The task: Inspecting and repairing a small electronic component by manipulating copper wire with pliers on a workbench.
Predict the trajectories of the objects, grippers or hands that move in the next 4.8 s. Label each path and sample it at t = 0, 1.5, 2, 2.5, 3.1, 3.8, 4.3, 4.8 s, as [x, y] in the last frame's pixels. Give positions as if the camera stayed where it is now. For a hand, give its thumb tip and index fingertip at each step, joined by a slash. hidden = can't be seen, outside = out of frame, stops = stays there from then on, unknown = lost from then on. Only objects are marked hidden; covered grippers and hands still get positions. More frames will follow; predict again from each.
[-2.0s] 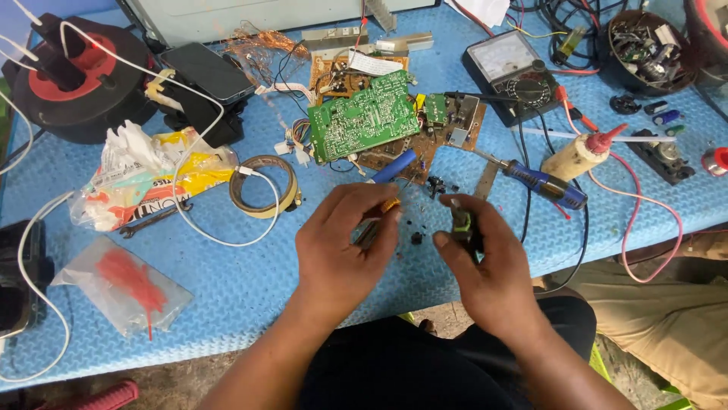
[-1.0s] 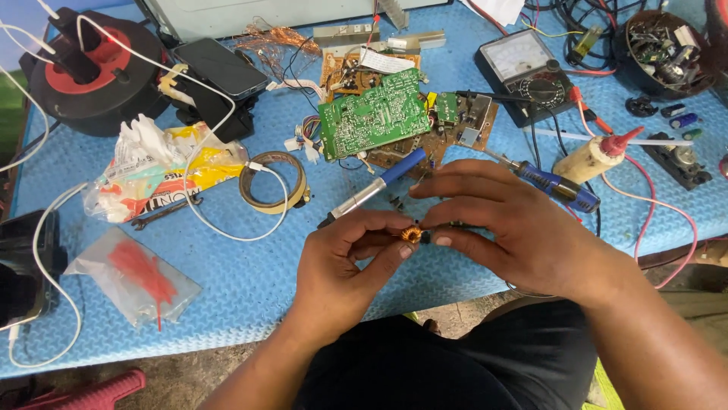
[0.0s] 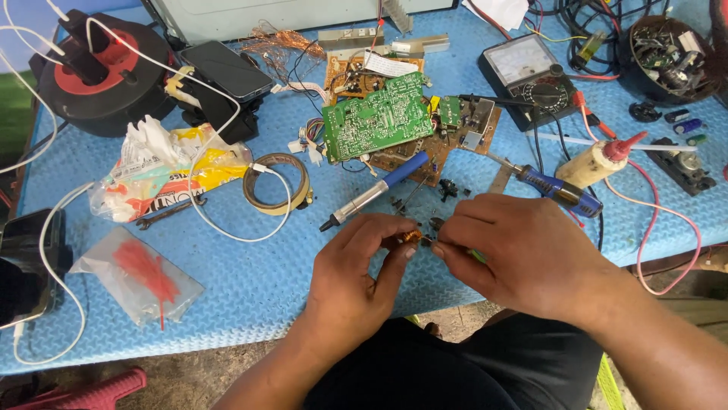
small yellow toroid coil wound with copper wire: [413, 237] [419, 235] [418, 227] [411, 241] [415, 249] [425, 258] [419, 256] [421, 264]
left hand: [407, 246]/[411, 228] [415, 253]/[411, 233] [415, 247]/[395, 205] [406, 256]/[397, 215] [409, 267]/[404, 244] [419, 272]/[421, 246] [417, 271]/[414, 232] [410, 273]/[433, 236]
right hand: [438, 250]/[446, 249] [434, 246]/[424, 229] [445, 241]/[441, 230] [443, 258]/[435, 240] [452, 257]/[445, 251] [450, 269]/[438, 258] [463, 271]/[467, 227] [429, 265]/[428, 251]

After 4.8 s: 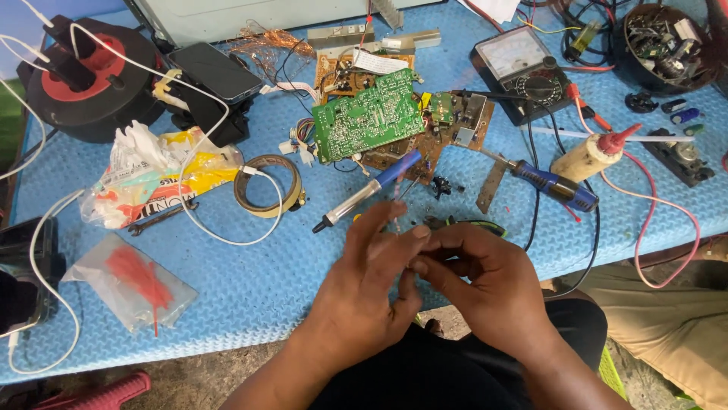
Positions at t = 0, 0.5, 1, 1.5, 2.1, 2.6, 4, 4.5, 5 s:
small yellow toroid coil wound with copper wire: [412, 263] [415, 269] [417, 260] [410, 256] [397, 246] [404, 253] [419, 241] [424, 256] [404, 243]
left hand: [401, 272]/[421, 235] [422, 280]/[422, 269] [419, 272]/[424, 267] [399, 254]/[403, 249] [382, 243]/[385, 239] [396, 248]/[383, 254] [413, 259]/[400, 253] [424, 274]/[413, 270] [397, 260]/[389, 249]
right hand: [421, 264]/[421, 249] [430, 272]/[424, 267] [440, 247]/[437, 234] [447, 250]/[441, 250] [427, 299]/[436, 292] [434, 273]/[431, 258] [445, 266]/[444, 243] [438, 269]/[437, 262] [443, 271]/[436, 250]

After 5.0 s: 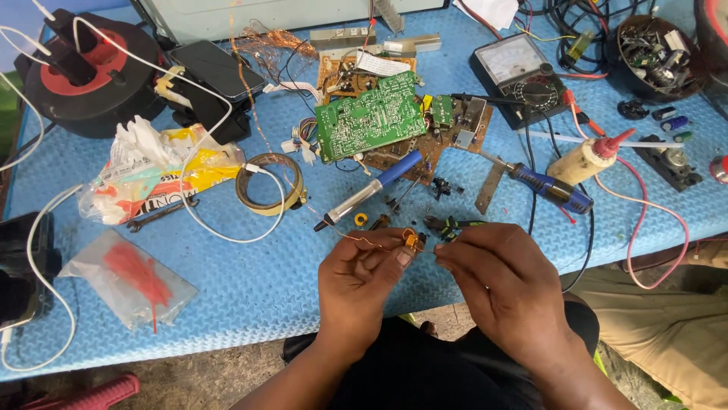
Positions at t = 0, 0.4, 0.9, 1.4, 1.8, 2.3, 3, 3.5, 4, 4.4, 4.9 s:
small yellow toroid coil wound with copper wire: [411, 240] [416, 246] [421, 244] [431, 250] [425, 254] [425, 283] [434, 274] [420, 270] [415, 289] [413, 268] [410, 241]
left hand: [404, 257]/[396, 246] [410, 260]/[403, 252] [417, 260]/[409, 250] [432, 267]/[422, 265] [421, 270]/[411, 260] [415, 289]/[425, 277] [431, 283]/[423, 277] [408, 264]/[408, 263] [404, 289]/[401, 289] [405, 263]/[434, 255] [402, 246]/[379, 241]
right hand: [449, 268]/[442, 247] [445, 263]/[439, 248] [448, 266]/[460, 232] [445, 264]/[447, 253] [449, 271]/[450, 262] [457, 279]/[462, 230] [451, 262]/[455, 261] [460, 255]/[446, 235] [414, 303]/[413, 276] [434, 267]/[432, 253] [418, 246]/[412, 224]

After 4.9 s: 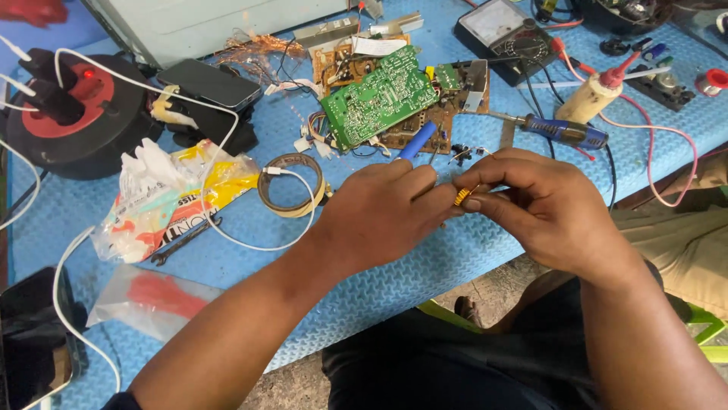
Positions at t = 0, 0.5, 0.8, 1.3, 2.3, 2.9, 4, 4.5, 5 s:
small yellow toroid coil wound with copper wire: [462, 197] [462, 186] [452, 178] [434, 170] [423, 169] [429, 160] [438, 191] [432, 181] [429, 171]
left hand: [455, 204]/[431, 204] [457, 197]/[456, 185] [449, 190]/[455, 172] [437, 181]/[428, 171] [427, 181]/[417, 170] [422, 166]/[430, 158] [441, 201]/[438, 185] [432, 188]/[434, 172] [427, 184]/[430, 164]
right hand: [471, 200]/[458, 181] [481, 186]/[481, 176] [469, 178]/[464, 169] [452, 173]/[451, 171] [451, 198]/[447, 184] [453, 185]/[445, 167] [453, 198]/[450, 196] [458, 191]/[452, 185] [467, 184]/[460, 163]

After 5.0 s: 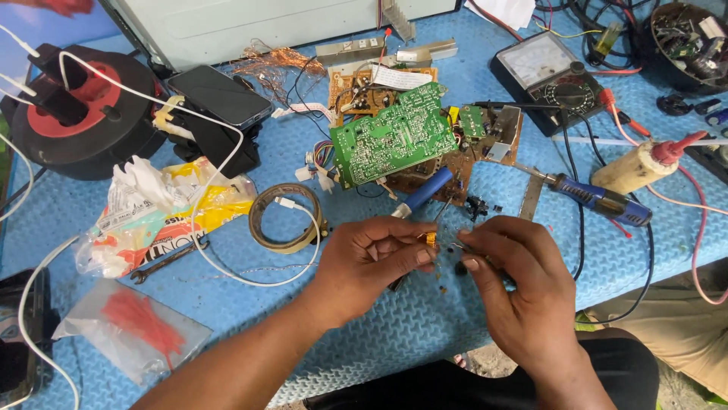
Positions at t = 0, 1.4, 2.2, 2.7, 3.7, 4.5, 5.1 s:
small yellow toroid coil wound with copper wire: [431, 239] [434, 248] [442, 253] [452, 274] [455, 266] [448, 285] [444, 268]
left hand: [425, 256]/[434, 229] [427, 263]/[437, 239] [432, 265]/[431, 247] [428, 274]/[413, 283] [426, 273]/[439, 256] [406, 236]/[362, 252] [437, 281]/[461, 238]
right hand: [472, 259]/[468, 234] [466, 268]/[463, 252] [438, 290]/[443, 234] [439, 291]/[445, 263] [447, 282]/[451, 253] [441, 303]/[435, 274] [444, 281]/[451, 254]

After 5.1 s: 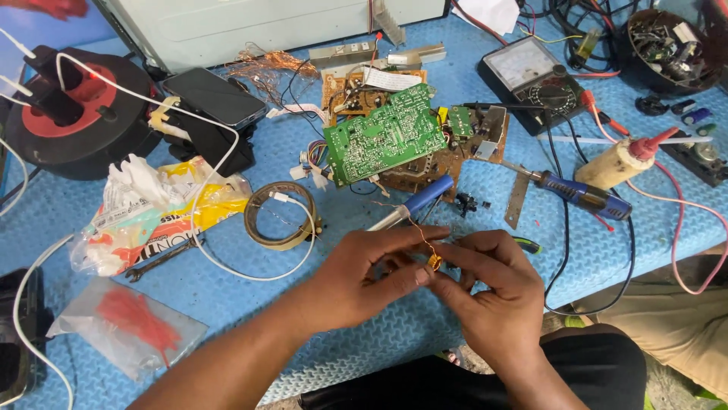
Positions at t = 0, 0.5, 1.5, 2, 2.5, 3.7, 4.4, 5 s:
small yellow toroid coil wound with copper wire: [433, 262] [428, 255] [419, 243] [410, 234] [416, 245] [418, 240] [425, 246] [431, 264]
left hand: [427, 273]/[449, 232] [425, 266]/[401, 272] [420, 262]/[417, 237] [414, 252]/[409, 233] [419, 265]/[414, 243] [418, 258]/[412, 245] [407, 250]/[419, 234] [400, 247]/[413, 237]
right hand: [435, 275]/[441, 249] [437, 264]/[404, 225] [443, 258]/[438, 250] [440, 253]/[426, 234] [448, 258]/[437, 245] [453, 257]/[443, 237] [443, 261]/[459, 214] [419, 277]/[427, 250]

